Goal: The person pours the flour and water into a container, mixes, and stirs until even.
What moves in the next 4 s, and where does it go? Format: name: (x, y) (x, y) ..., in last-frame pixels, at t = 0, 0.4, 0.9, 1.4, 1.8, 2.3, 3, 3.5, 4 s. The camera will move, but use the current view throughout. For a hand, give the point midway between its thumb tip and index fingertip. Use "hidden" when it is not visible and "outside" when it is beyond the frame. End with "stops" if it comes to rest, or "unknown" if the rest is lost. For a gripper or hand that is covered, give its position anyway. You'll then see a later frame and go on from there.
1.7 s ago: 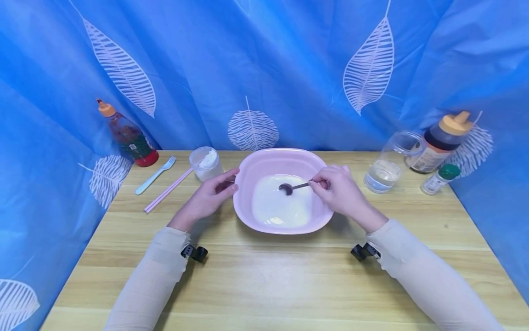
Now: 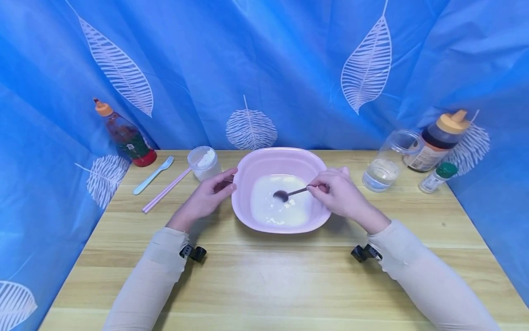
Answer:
long-handled metal spoon: (294, 192) (308, 182) (289, 195) (305, 193) (317, 194) (320, 195) (333, 195) (359, 197) (386, 216)
right hand: (310, 189) (322, 183) (304, 195) (322, 193) (337, 195) (347, 203) (360, 207) (387, 215) (415, 235)

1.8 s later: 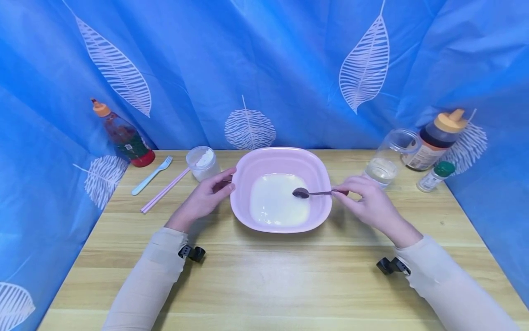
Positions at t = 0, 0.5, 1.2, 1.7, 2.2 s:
long-handled metal spoon: (316, 193) (319, 194) (331, 194) (357, 196) (384, 215)
right hand: (336, 195) (346, 202) (358, 206) (386, 214) (413, 234)

